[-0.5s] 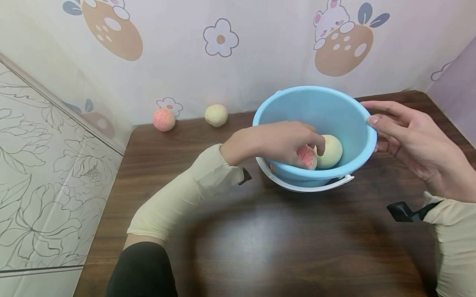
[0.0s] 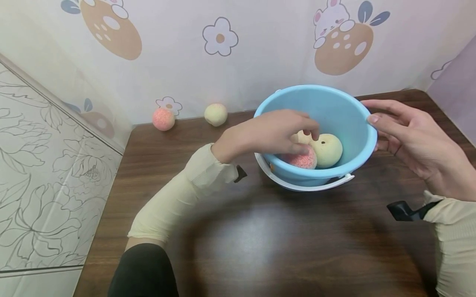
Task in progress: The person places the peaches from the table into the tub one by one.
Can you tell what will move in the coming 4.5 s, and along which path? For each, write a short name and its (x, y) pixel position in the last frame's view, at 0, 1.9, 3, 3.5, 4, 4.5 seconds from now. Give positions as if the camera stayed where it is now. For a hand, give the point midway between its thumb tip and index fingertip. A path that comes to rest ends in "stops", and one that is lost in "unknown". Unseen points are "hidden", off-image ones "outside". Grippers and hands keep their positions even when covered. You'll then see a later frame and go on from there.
left hand: (320, 147) (254, 102) (223, 97) (227, 99) (230, 100) (233, 107)

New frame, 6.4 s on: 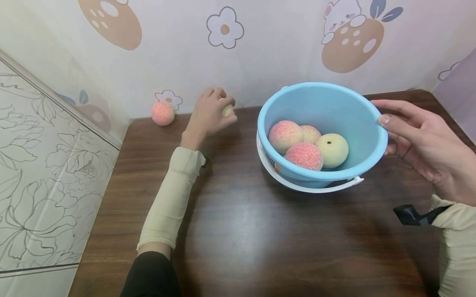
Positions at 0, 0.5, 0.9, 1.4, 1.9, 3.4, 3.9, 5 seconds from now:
pale yellow peach: (223, 109) (225, 110) (227, 107) (231, 103) (235, 100) (301, 109) (311, 117) (323, 121)
left hand: (240, 110) (243, 109) (244, 105) (248, 100) (253, 94) (321, 111) (330, 125) (340, 130)

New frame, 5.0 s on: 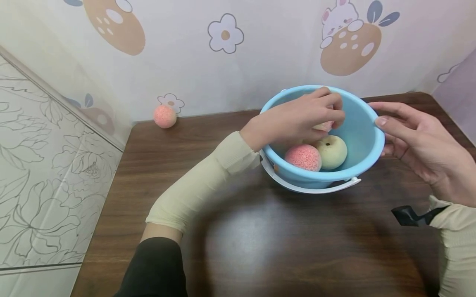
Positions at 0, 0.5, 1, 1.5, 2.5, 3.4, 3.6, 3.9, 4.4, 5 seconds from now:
left hand: (338, 131) (339, 132) (340, 133) (339, 129) (328, 124) (294, 85) (284, 81) (261, 79) (240, 86) (210, 95)

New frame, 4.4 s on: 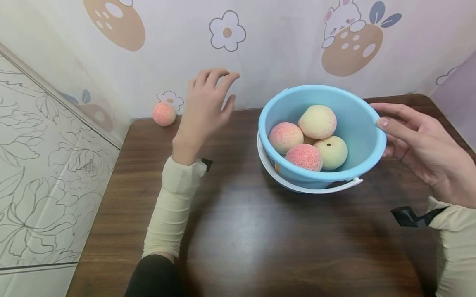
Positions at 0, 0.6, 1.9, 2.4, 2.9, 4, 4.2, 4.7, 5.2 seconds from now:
pink and yellow peach: (164, 114) (164, 114) hidden hidden (166, 116) (176, 121) (180, 119) (194, 117) (209, 120)
left hand: (242, 84) (211, 92) (178, 105) (176, 106) (178, 113) (191, 118) (194, 117) (207, 114) (222, 115)

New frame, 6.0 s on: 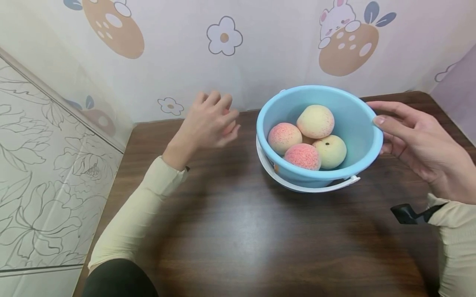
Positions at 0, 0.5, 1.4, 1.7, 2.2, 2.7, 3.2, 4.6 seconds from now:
pink and yellow peach: (225, 125) (238, 125) (275, 113) (288, 116) (299, 125) (288, 133) (271, 132) (271, 132)
left hand: (239, 119) (252, 119) (289, 108) (303, 114) (317, 126) (316, 116) (277, 101) unknown

